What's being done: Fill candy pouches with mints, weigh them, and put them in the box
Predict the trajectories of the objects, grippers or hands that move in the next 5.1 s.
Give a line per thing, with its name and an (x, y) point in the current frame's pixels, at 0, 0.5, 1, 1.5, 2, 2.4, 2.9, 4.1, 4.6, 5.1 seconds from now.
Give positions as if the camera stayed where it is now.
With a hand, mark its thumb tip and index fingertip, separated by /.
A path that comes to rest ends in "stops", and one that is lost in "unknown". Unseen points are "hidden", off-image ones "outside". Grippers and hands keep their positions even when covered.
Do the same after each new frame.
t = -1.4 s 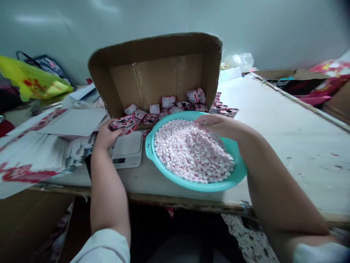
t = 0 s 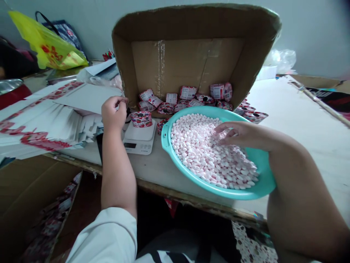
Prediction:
pink and red candy pouch: (142, 119) (142, 119) (142, 117) (175, 112) (167, 106) (170, 111) (189, 119) (203, 127) stops
left hand: (122, 102)/(128, 101) (124, 102)/(128, 101) (142, 121)/(139, 116) (168, 116)/(173, 107) (161, 111)/(165, 102) (165, 115)/(168, 107) (177, 120)/(184, 113) (195, 130)/(202, 123) stops
right hand: (218, 142)/(215, 133) (217, 144)/(215, 136) (217, 143)/(215, 134) (219, 143)/(215, 134) (218, 141)/(215, 134) (219, 141)/(215, 134) (214, 130)/(205, 117) (214, 140)/(201, 132) (214, 140)/(200, 128) (216, 146)/(200, 129)

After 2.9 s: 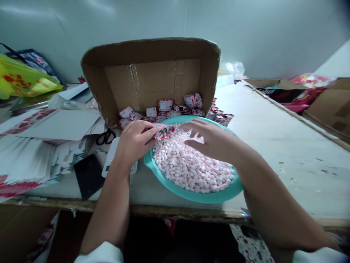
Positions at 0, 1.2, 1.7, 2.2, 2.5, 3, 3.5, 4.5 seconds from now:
pink and red candy pouch: (165, 133) (178, 139) stops
left hand: (155, 135)/(160, 128) (172, 142)/(177, 135) (172, 142)/(178, 135) (172, 142)/(177, 135) (175, 144)/(177, 134) (173, 143)/(179, 137) stops
right hand: (188, 140)/(179, 129) (190, 149)/(178, 143) (190, 149)/(177, 140) (194, 154)/(178, 141) (193, 153)/(179, 142) (192, 156)/(176, 140) (191, 160)/(179, 146) (190, 155)/(177, 144)

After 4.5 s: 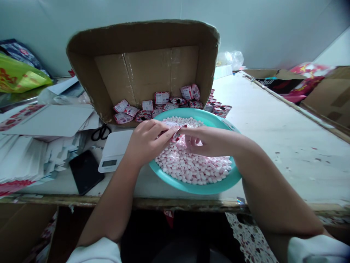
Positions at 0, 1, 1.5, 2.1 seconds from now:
left hand: (170, 136)/(176, 129) (174, 137)/(174, 125) (168, 133)/(172, 124) (171, 136)/(176, 126)
right hand: (187, 148)/(173, 137) (188, 147)/(172, 127) (190, 138)/(177, 129) (189, 143)/(173, 127)

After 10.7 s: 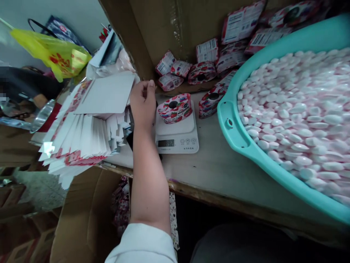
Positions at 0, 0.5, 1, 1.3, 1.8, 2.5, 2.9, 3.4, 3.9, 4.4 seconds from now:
pink and red candy pouch: (174, 109) (173, 108) (181, 86) (208, 85) (200, 85) (207, 86) (206, 89) (208, 93) (209, 89) (202, 82)
left hand: (151, 79)/(155, 87) (178, 115)/(174, 96) (183, 97)/(180, 75) (201, 96)/(206, 64) (204, 92)/(203, 58) (205, 94)/(208, 63) (208, 97)/(210, 69) (209, 106)/(211, 75) (209, 98)/(213, 67) (200, 91)/(200, 60)

